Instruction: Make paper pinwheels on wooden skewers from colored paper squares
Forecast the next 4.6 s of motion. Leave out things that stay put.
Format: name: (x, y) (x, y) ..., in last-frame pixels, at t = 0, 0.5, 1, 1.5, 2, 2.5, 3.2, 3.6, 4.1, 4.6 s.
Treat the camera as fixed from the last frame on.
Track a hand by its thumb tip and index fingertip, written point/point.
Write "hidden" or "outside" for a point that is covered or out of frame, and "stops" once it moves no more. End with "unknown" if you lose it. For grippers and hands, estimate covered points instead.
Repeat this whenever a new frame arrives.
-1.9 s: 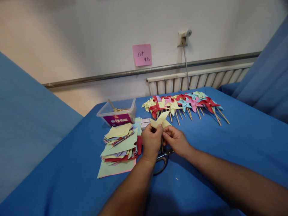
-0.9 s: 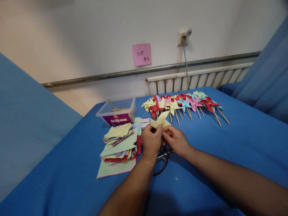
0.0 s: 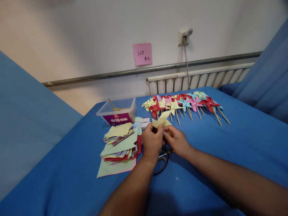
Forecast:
yellow paper pinwheel on skewer: (162, 122) (162, 121) (162, 122) (162, 122) (163, 121) (167, 120) (162, 124) (161, 124) (163, 126) (163, 126)
left hand: (162, 125)/(162, 129) (162, 125)/(161, 129) (162, 125)/(161, 129) (163, 125)/(162, 129) (163, 126)/(163, 129) (157, 120)/(156, 117) (162, 123)/(160, 122) (161, 122)/(158, 120) (164, 126)/(163, 123) (164, 126)/(163, 123)
right hand: (162, 132)/(162, 135) (161, 132)/(162, 135) (161, 133)/(163, 135) (161, 132)/(163, 135) (162, 130)/(165, 134) (165, 126)/(164, 128) (162, 130)/(159, 131) (163, 129)/(161, 132) (165, 127)/(166, 123) (171, 121)/(168, 121)

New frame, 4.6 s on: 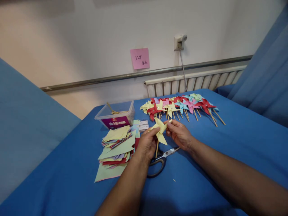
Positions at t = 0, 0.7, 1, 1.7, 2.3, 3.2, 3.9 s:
yellow paper pinwheel on skewer: (160, 129) (160, 129) (160, 129) (160, 129) (161, 128) (164, 127) (166, 127)
left hand: (162, 128)/(161, 126) (161, 128)/(161, 126) (162, 128)/(161, 126) (164, 128)/(161, 128) (165, 129)/(162, 128) (159, 125)/(161, 126) (168, 131)/(165, 127)

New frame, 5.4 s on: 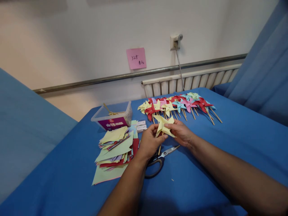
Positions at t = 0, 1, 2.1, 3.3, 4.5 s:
yellow paper pinwheel on skewer: (163, 126) (162, 126) (162, 126) (163, 129) (153, 124)
left hand: (169, 136)/(164, 127) (168, 132)/(163, 128) (168, 132)/(161, 131) (161, 127)/(160, 132) (153, 124)/(148, 127)
right hand: (164, 126)/(163, 123) (164, 127)/(162, 123) (163, 128)/(163, 125) (164, 129)/(165, 125) (153, 148)/(155, 143)

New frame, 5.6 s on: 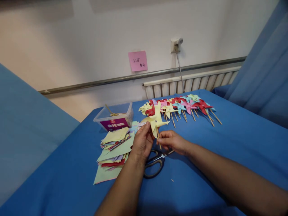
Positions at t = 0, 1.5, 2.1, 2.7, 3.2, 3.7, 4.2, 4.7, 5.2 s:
yellow paper pinwheel on skewer: (156, 122) (153, 122) (147, 123) (164, 108) (165, 109) stops
left hand: (151, 123)/(154, 124) (151, 123)/(150, 122) (147, 122)/(145, 123) (148, 123)/(147, 122) (153, 127)/(152, 125) (157, 128)/(155, 126) (158, 129)/(157, 128) (164, 133)/(162, 131) (127, 129)/(124, 126)
right hand: (157, 141)/(159, 144) (155, 142)/(159, 142) (154, 142)/(157, 142) (164, 126)/(166, 130) (167, 123)/(169, 127) (167, 123)/(168, 126) (166, 125)/(167, 126) (166, 125)/(167, 126) (155, 150)/(154, 152)

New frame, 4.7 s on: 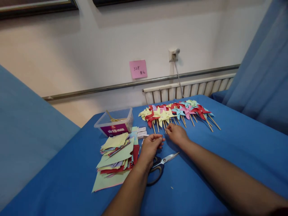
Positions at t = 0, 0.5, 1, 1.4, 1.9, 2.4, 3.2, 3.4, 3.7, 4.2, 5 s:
yellow paper square with slits: (115, 141) (116, 143) (118, 141) (146, 134) (156, 133) (154, 134) (148, 134) (150, 134) stops
left hand: (163, 138)/(162, 137) (127, 135)/(124, 132) (120, 140)/(119, 137) (138, 132)/(134, 128) (154, 135)/(154, 133) (151, 134)/(152, 134) (149, 134)/(148, 129) (151, 134)/(150, 129) (153, 135)/(153, 130) (157, 138)/(155, 132) (157, 138)/(155, 132)
right hand: (166, 130)/(167, 131) (155, 156)/(154, 158) (156, 157)/(155, 158) (156, 141)/(155, 138) (161, 132)/(162, 133) (159, 133)/(160, 136) (159, 144)/(155, 135) (156, 144)/(155, 143) (158, 139)/(159, 141) stops

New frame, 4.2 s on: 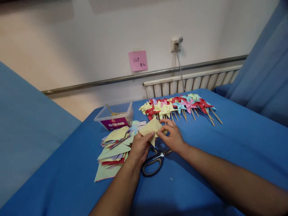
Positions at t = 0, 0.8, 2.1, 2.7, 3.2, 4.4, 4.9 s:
left hand: (156, 132)/(154, 125) (156, 131)/(154, 125) (159, 134)/(159, 131) (155, 132)/(155, 130) (152, 132)/(152, 128) (157, 133)/(156, 133) (156, 133)/(154, 134)
right hand: (158, 132)/(160, 135) (157, 133)/(160, 136) (159, 131)/(161, 126) (161, 132)/(162, 120) (156, 139)/(155, 138) (158, 134)/(160, 136) (159, 131)/(159, 133)

